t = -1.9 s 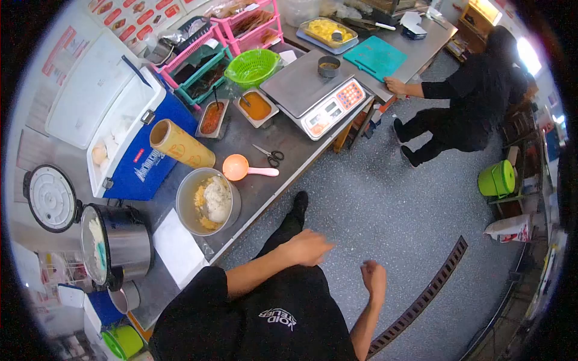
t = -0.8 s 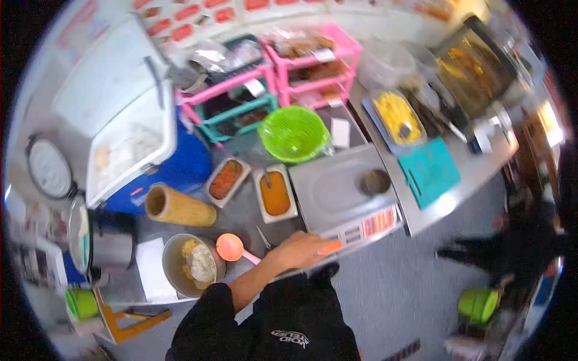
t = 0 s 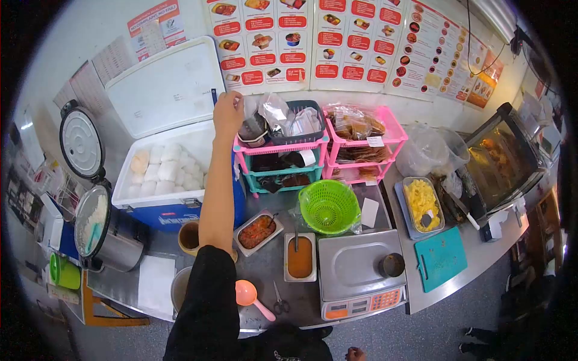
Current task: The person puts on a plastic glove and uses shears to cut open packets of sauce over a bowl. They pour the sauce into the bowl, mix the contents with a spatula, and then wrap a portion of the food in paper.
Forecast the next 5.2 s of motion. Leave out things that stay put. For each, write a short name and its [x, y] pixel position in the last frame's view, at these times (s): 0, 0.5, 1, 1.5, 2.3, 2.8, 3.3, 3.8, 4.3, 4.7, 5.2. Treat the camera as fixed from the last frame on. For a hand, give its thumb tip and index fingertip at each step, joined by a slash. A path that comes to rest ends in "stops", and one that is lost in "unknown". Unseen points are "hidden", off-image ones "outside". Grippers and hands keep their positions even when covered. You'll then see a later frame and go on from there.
spare clear plastic gloves: [247, 110] [246, 95] [308, 202] [377, 327] [412, 353] [409, 345] [405, 350] [345, 202] [309, 120] [321, 137] [321, 137]
left hand: [241, 102]/[240, 97] [241, 62]/[239, 61] [217, 19]/[211, 22] [408, 322]/[411, 318] [440, 342]/[438, 340] [433, 333]/[429, 336] [431, 337]/[427, 336] [348, 163]/[345, 166] [321, 113]/[303, 101] [391, 349]/[391, 347] outside
right hand: [352, 349]/[351, 348] [358, 352]/[357, 350] [354, 346]/[356, 345] [399, 334]/[401, 328] [429, 355]/outside [432, 354]/[428, 357] [424, 352]/[422, 356] [416, 349]/[413, 351] [394, 328]/[393, 335] [402, 348]/[398, 351] outside

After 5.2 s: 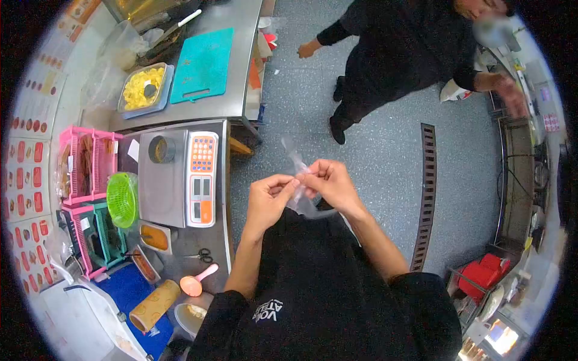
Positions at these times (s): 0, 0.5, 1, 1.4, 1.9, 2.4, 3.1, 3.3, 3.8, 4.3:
black-handled scissors: [200, 256] [200, 256] [200, 256] [200, 256] [200, 256] [200, 256] [208, 252] [237, 269] [418, 247] [476, 226]
left hand: [294, 182]/[297, 181] [222, 161]/[223, 157] [283, 116]/[293, 110] [390, 49]/[392, 53] [452, 201]/[438, 212] [295, 313]/[296, 316] [392, 178]/[389, 170] [400, 174]/[396, 167] [451, 191]/[445, 188] [454, 125]/[449, 122]
right hand: [300, 176]/[302, 179] [266, 163]/[271, 169] [288, 133]/[290, 128] [395, 71]/[393, 71] [436, 172]/[432, 174] [311, 263]/[310, 256] [212, 258]/[201, 252] [246, 266]/[235, 265] [382, 238]/[378, 236] [474, 228]/[474, 230]

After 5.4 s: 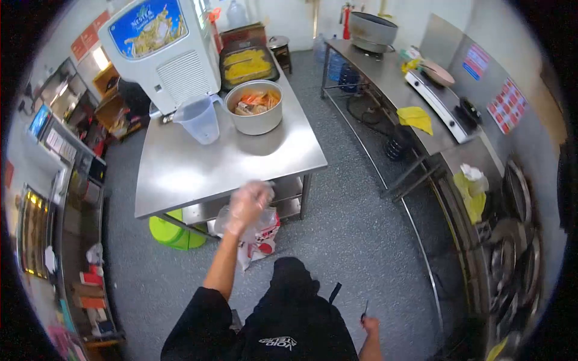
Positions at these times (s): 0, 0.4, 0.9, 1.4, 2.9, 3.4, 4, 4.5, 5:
black-handled scissors: [365, 313] [395, 197] [384, 197] [354, 115] [292, 84] [294, 82] [290, 79] [288, 80] [283, 68]
orange sauce packet: [256, 97] [256, 97] [256, 97] [254, 97] [269, 118] [281, 121] [286, 115] [284, 114] [280, 110]
left hand: [268, 192]/[267, 187] [245, 84]/[243, 82] [237, 84]/[237, 85] [246, 89]/[246, 89] [288, 112]/[281, 107] [288, 109]/[283, 113] [290, 98]/[285, 104] [288, 98]/[283, 102] [286, 92]/[281, 97]
right hand: [362, 318]/[363, 322] [395, 204]/[396, 207] [386, 211]/[389, 209] [355, 122]/[357, 123] [302, 94]/[309, 99] [304, 93]/[307, 92] [297, 85]/[300, 89] [295, 80]/[297, 89] [289, 73]/[294, 85]

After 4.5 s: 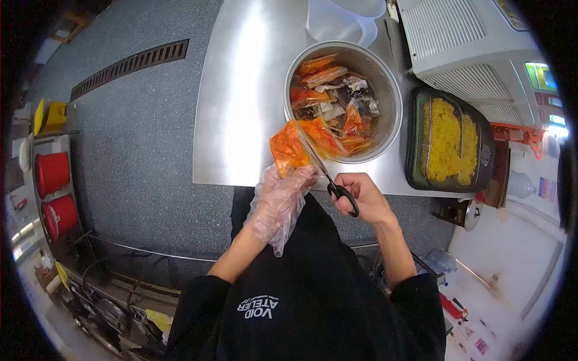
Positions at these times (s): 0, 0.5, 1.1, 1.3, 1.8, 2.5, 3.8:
black-handled scissors: [331, 183] [342, 179] [374, 175] [387, 180] [402, 172] [406, 175] [410, 164]
orange sauce packet: [290, 150] [297, 143] [325, 136] [330, 135] [378, 132] [366, 141] [352, 127]
left hand: [307, 167]/[309, 155] [320, 167]/[319, 153] [354, 169]/[352, 161] [364, 167]/[361, 159] [349, 167]/[340, 146] [378, 134]/[375, 124] [344, 104]/[345, 104]
right hand: [337, 202]/[334, 199] [357, 196]/[340, 198] [378, 192]/[367, 196] [404, 198]/[375, 195] [395, 187]/[397, 189] [415, 194]/[396, 190] [410, 183]/[405, 188]

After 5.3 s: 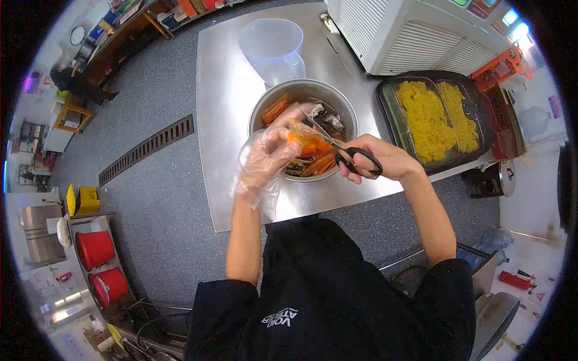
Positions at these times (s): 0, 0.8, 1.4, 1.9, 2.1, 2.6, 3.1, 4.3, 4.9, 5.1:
black-handled scissors: [341, 151] [342, 142] [335, 140] [330, 140] [329, 139] [330, 136] [329, 139] [156, 143] [81, 193] [75, 186]
orange sauce packet: [309, 142] [312, 147] [305, 144] [311, 151] [302, 143] [318, 146] [306, 143] [166, 178] [79, 211] [72, 202]
left hand: [301, 143]/[302, 139] [304, 140]/[299, 134] [293, 138]/[290, 132] [302, 145]/[298, 143] [293, 140]/[291, 136] [307, 143]/[305, 137] [298, 144]/[299, 138] [160, 180]/[161, 175] [77, 210]/[77, 209] [69, 202]/[71, 198]
right hand: [346, 160]/[348, 176] [344, 151]/[356, 162] [333, 149]/[347, 163] [328, 152]/[351, 159] [330, 153]/[349, 160] [334, 149]/[352, 156] [332, 153]/[355, 158] [165, 166]/[174, 148] [81, 196]/[82, 187] [74, 187]/[76, 183]

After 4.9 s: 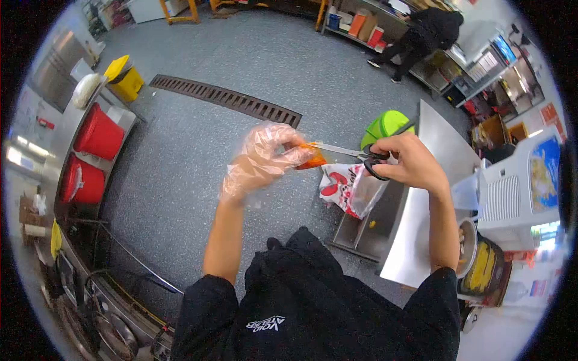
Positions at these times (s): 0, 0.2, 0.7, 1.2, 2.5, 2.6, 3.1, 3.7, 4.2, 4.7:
black-handled scissors: [361, 155] [319, 112] [312, 37] [357, 78] [390, 177] [389, 178] [384, 183] [382, 185] [385, 182] [376, 190]
orange sauce packet: [308, 156] [271, 112] [277, 33] [346, 67] [387, 165] [387, 166] [382, 173] [377, 175] stops
left hand: [309, 153]/[301, 147] [267, 108]/[266, 104] [277, 31]/[277, 29] [348, 65]/[350, 66] [390, 167]/[388, 168] [390, 168]/[388, 169] [386, 174]/[383, 176] [380, 177]/[378, 177] stops
right hand: [378, 169]/[379, 157] [330, 119]/[332, 117] [310, 45]/[322, 44] [344, 82]/[364, 93] [385, 175]/[385, 186] [384, 176]/[384, 187] [383, 178]/[376, 186] [381, 182]/[376, 190] [383, 179]/[379, 188] [375, 186]/[369, 198]

